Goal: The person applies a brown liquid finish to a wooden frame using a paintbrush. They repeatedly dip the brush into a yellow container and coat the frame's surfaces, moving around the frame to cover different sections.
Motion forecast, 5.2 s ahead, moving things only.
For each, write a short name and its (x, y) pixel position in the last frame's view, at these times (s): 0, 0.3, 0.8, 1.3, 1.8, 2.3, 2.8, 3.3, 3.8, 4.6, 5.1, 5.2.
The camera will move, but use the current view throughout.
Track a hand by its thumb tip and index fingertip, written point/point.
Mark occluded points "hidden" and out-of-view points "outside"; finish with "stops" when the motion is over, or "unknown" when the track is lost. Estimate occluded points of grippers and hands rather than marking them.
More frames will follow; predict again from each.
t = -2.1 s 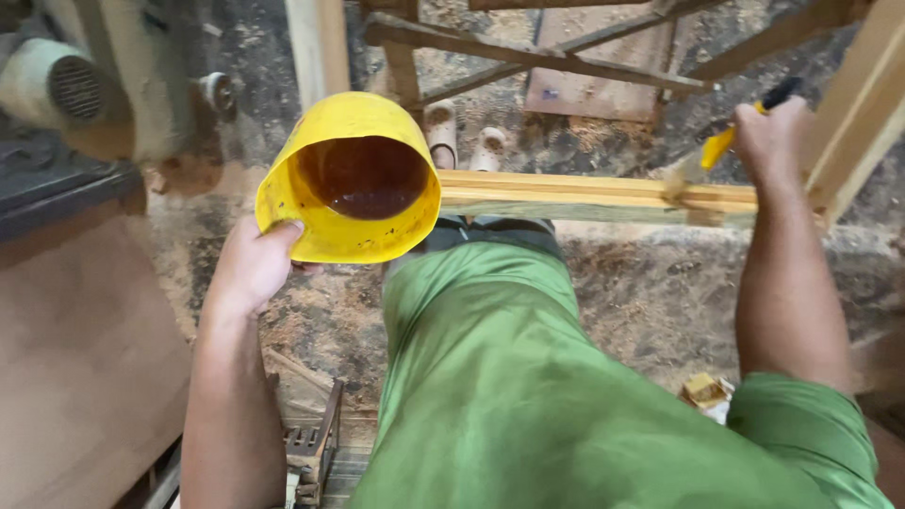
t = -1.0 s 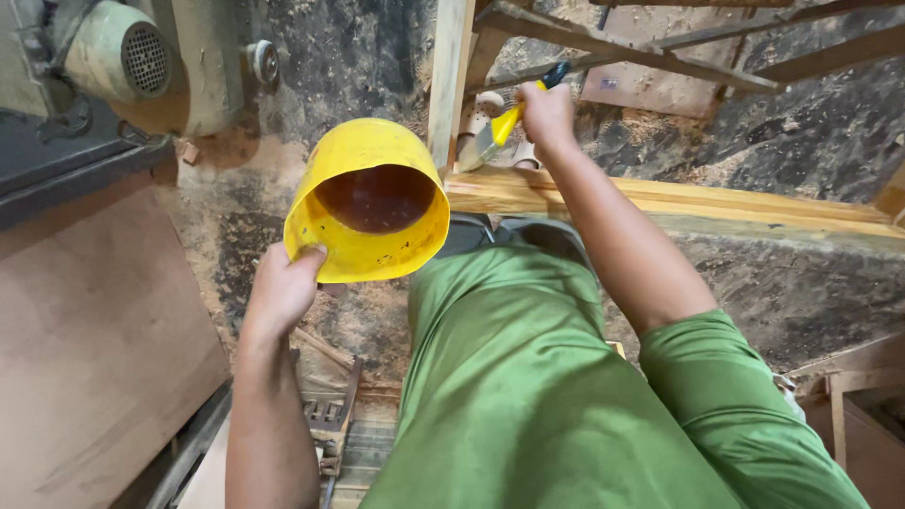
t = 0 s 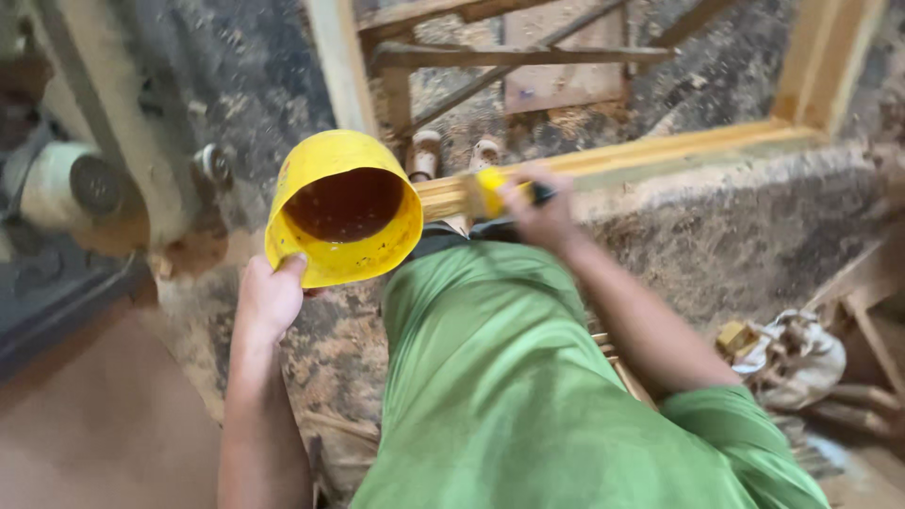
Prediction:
yellow plastic container: (344, 209) (400, 207) (471, 230) (508, 253) (497, 257) (442, 291) (398, 299) (386, 310) (382, 307) (383, 315) (375, 302) (374, 298)
yellow paintbrush with black tip: (498, 192) (637, 192) (706, 199) outside (649, 247) (644, 244) (490, 279) (529, 282) (463, 342) (431, 337) (441, 331) (438, 332)
left hand: (298, 254)/(316, 261) (355, 246)/(371, 246) (450, 277)/(454, 270) (491, 296)/(491, 287) (478, 305)/(475, 289) (426, 335)/(430, 326) (376, 336)/(387, 333) (367, 345)/(377, 341) (369, 342)/(382, 340) (350, 341)/(348, 332) (341, 330)/(346, 329) (340, 329)/(347, 331)
right hand: (511, 190)/(515, 189) (650, 195)/(649, 197) (695, 211)/(694, 211) outside/(904, 191) (655, 262)/(661, 250) (641, 260)/(645, 247) (508, 282)/(504, 279) (586, 280)/(564, 287) (503, 349)/(488, 334) (447, 340)/(455, 332) (459, 350)/(465, 335) (454, 351)/(459, 335)

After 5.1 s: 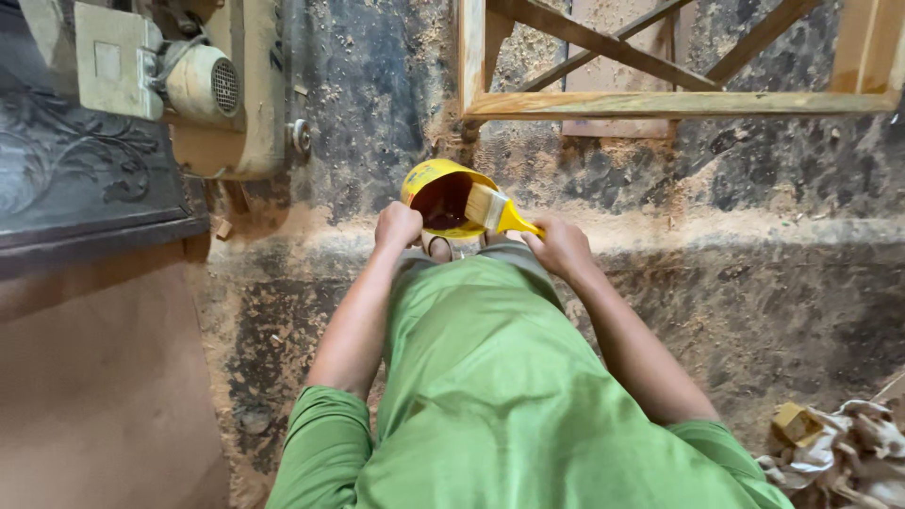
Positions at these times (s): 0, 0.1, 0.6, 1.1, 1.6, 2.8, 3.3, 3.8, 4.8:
yellow plastic container: (445, 197) (444, 195) (419, 186) (384, 216) (374, 223) (487, 215) (525, 237) (531, 231) (621, 218)
yellow paintbrush with black tip: (511, 218) (511, 210) (556, 156) (503, 159) (533, 158) (770, 172) (654, 149) (662, 154) (707, 158)
left hand: (409, 215)/(411, 224) (406, 217)/(411, 228) (385, 214)/(395, 218) (357, 244)/(365, 242) (348, 250)/(355, 252) (467, 244)/(471, 243) (513, 272)/(511, 268) (517, 262)/(519, 262) (604, 251)/(603, 250)
right hand: (527, 237)/(533, 229) (524, 229)/(530, 219) (563, 180)/(566, 176) (499, 185)/(507, 178) (528, 181)/(536, 178) (729, 171)/(740, 166) (658, 175)/(660, 169) (660, 181)/(666, 175) (718, 185)/(717, 172)

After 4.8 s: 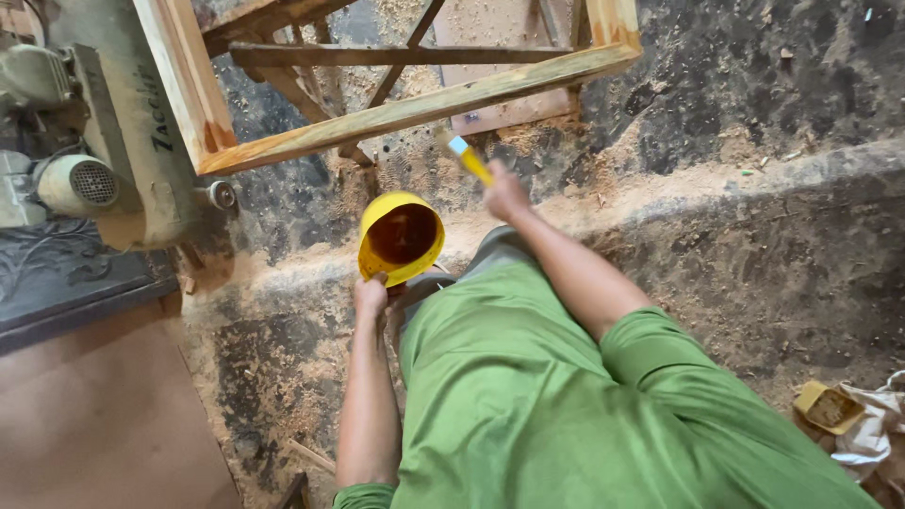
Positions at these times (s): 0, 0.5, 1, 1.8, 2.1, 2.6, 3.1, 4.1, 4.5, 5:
yellow plastic container: (400, 238) (408, 234) (431, 223) (389, 258) (355, 288) (326, 296) (411, 249) (543, 161) (553, 163) (610, 166)
yellow paintbrush with black tip: (471, 160) (607, 113) (653, 112) (560, 127) (362, 176) (468, 154) (597, 105) outside outside outside
left hand: (383, 275)/(391, 272) (396, 268)/(406, 268) (410, 255)/(420, 256) (378, 297)/(390, 295) (343, 323)/(353, 322) (313, 332)/(324, 334) (391, 278)/(400, 281) (512, 195)/(524, 205) (541, 208)/(551, 214) (637, 192)/(640, 184)
right hand: (492, 183)/(491, 170) (592, 144)/(599, 136) (639, 131)/(649, 131) (553, 150)/(562, 139) (363, 199)/(371, 188) (468, 179)/(480, 171) (597, 138)/(603, 125) outside outside outside

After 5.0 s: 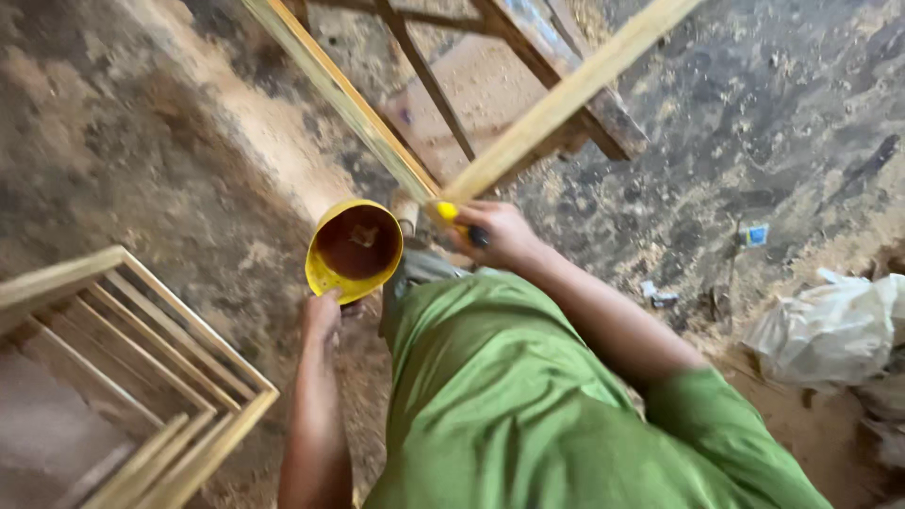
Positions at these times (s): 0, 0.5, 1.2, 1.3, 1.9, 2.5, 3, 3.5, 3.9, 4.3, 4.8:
yellow plastic container: (353, 250) (417, 268) (408, 281) (409, 280) (408, 265) (396, 277) (394, 271) (392, 255) (374, 237) (368, 233) (374, 240)
yellow paintbrush with black tip: (452, 216) (505, 224) (455, 277) (461, 277) (597, 118) (539, 145) (591, 86) (472, 129) (459, 135) (454, 129) (568, 20)
left hand: (338, 284)/(351, 283) (389, 303)/(398, 308) (378, 313)/(388, 313) (380, 311)/(392, 314) (392, 305)/(406, 305) (392, 317)/(405, 315) (397, 311)/(410, 308) (378, 296)/(385, 292) (347, 280)/(364, 284) (341, 275)/(356, 278) (356, 282)/(367, 279)
right hand: (457, 235)/(458, 225) (515, 225)/(516, 215) (462, 279)/(462, 271) (468, 276)/(467, 269) (612, 109)/(613, 107) (562, 153)/(556, 146) (592, 86)/(597, 91) (468, 105)/(482, 100) (458, 107)/(470, 102) (449, 111)/(463, 109) (554, 2)/outside

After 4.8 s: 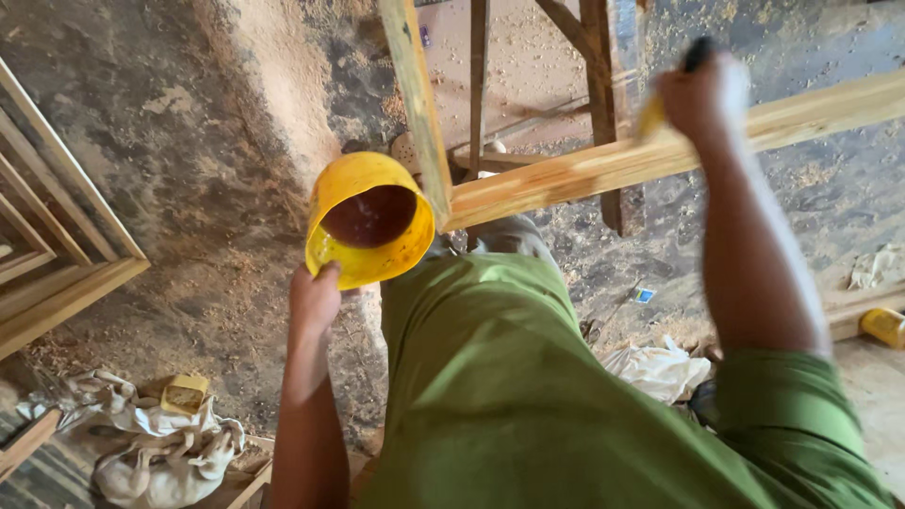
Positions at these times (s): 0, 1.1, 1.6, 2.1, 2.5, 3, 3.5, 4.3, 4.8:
yellow plastic container: (369, 221) (366, 229) (369, 229) (357, 233) (349, 231) (353, 236) (350, 229) (398, 229) (588, 75)
yellow paintbrush with black tip: (660, 102) (484, 134) (475, 141) (490, 174) (483, 188) (493, 184) (611, 137) (635, 110) (821, 53)
left hand: (334, 261)/(344, 257) (340, 276)/(344, 270) (335, 273)/(343, 269) (322, 282)/(333, 281) (315, 278)/(323, 272) (314, 278)/(322, 269) (308, 272)/(320, 270) (370, 275)/(376, 261) (538, 119)/(540, 120)
right hand: (660, 77)/(671, 81) (476, 105)/(486, 112) (486, 110)/(494, 117) (494, 161)/(501, 159) (489, 197)/(494, 190) (499, 186)/(507, 182) (605, 111)/(610, 123) (656, 91)/(667, 97) (845, 44)/(848, 46)

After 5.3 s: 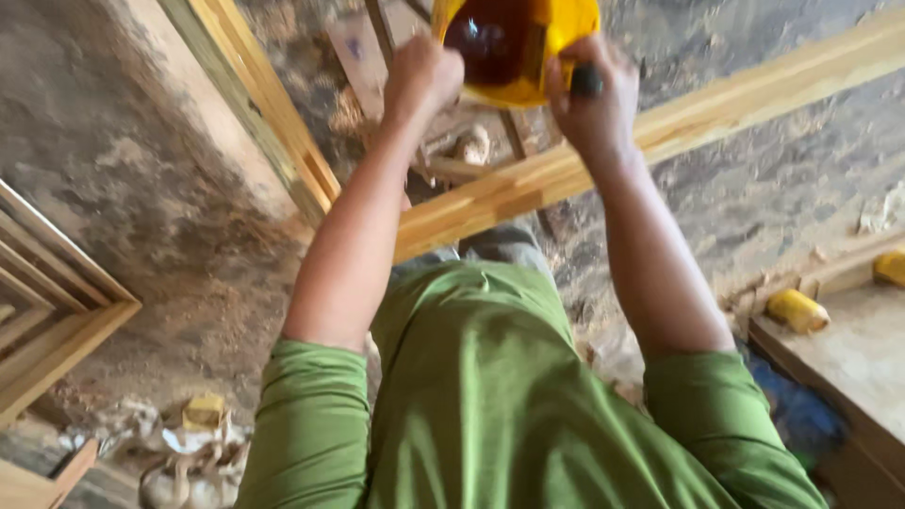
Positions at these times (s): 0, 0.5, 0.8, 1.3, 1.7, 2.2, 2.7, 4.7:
yellow plastic container: (512, 40) (508, 35) (518, 43) (518, 44) (512, 34) (496, 39) (420, 107) (484, 201)
yellow paintbrush with black tip: (560, 64) (568, 36) (644, 113) (753, 109) (572, 147) (542, 140) (634, 106) (609, 223)
left hand: (439, 60)/(442, 73) (448, 43)/(438, 22) (452, 41)/(446, 29) (454, 43)/(454, 28) (453, 56)/(448, 5) (435, 85)/(424, 25) (379, 164)/(359, 105) (465, 260)/(464, 227)
right hand: (557, 53)/(568, 52) (570, 24)/(578, 23) (682, 102)/(686, 109) (765, 95)/(776, 82) (604, 129)/(608, 127) (569, 113)/(583, 115) (639, 78)/(644, 97) (619, 240)/(622, 238)

